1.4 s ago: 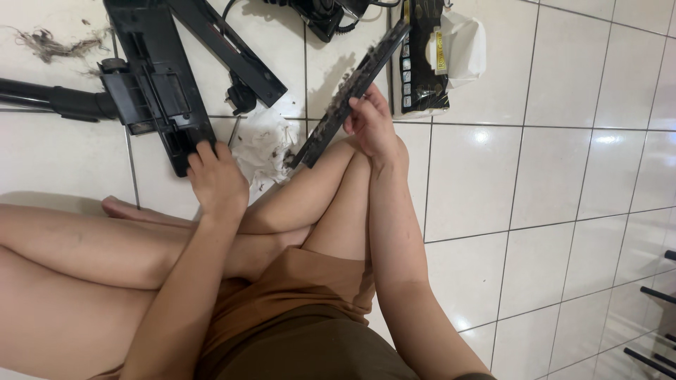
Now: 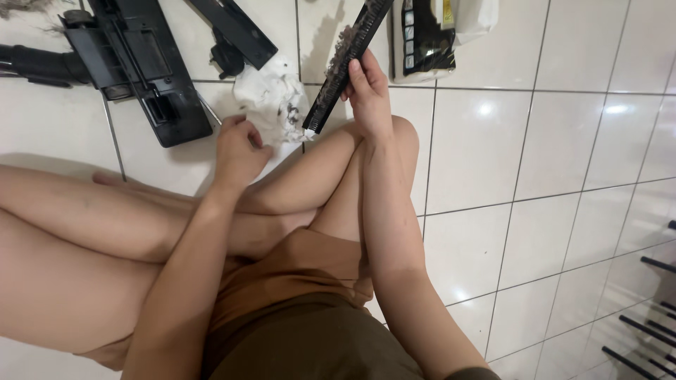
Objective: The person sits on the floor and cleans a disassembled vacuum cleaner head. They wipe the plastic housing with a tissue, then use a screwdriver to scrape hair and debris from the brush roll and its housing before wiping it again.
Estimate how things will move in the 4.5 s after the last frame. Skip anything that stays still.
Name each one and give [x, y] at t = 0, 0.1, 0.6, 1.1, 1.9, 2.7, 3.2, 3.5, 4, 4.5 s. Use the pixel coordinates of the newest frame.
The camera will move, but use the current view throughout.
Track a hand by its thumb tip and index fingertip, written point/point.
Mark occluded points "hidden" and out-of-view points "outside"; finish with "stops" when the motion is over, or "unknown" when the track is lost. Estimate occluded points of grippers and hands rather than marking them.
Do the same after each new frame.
black vacuum brush strip: [348, 57] [347, 61] [362, 56] [335, 55] [318, 56] [316, 62] [307, 63] [318, 63] [323, 57] [327, 61]
dirty white tissue: [271, 103] [271, 103] [299, 86] [261, 32] [264, 21] [261, 32] [270, 38] [261, 39] [265, 53] [252, 42]
left hand: [267, 149]/[256, 144] [270, 130]/[251, 118] [288, 110]/[281, 96] [268, 83]/[262, 61] [296, 59]/[301, 47] [285, 62]/[296, 56] [297, 66]/[301, 59] [281, 63]/[292, 59] [304, 92]/[310, 86] [290, 83]/[297, 74]
right hand: [352, 65]/[345, 44] [352, 63]/[345, 42] [367, 61]/[361, 41] [330, 77]/[328, 46] [313, 85]/[321, 53] [316, 80]/[319, 53] [307, 85]/[313, 55] [318, 79]/[326, 50] [315, 78]/[325, 52] [330, 74]/[335, 48]

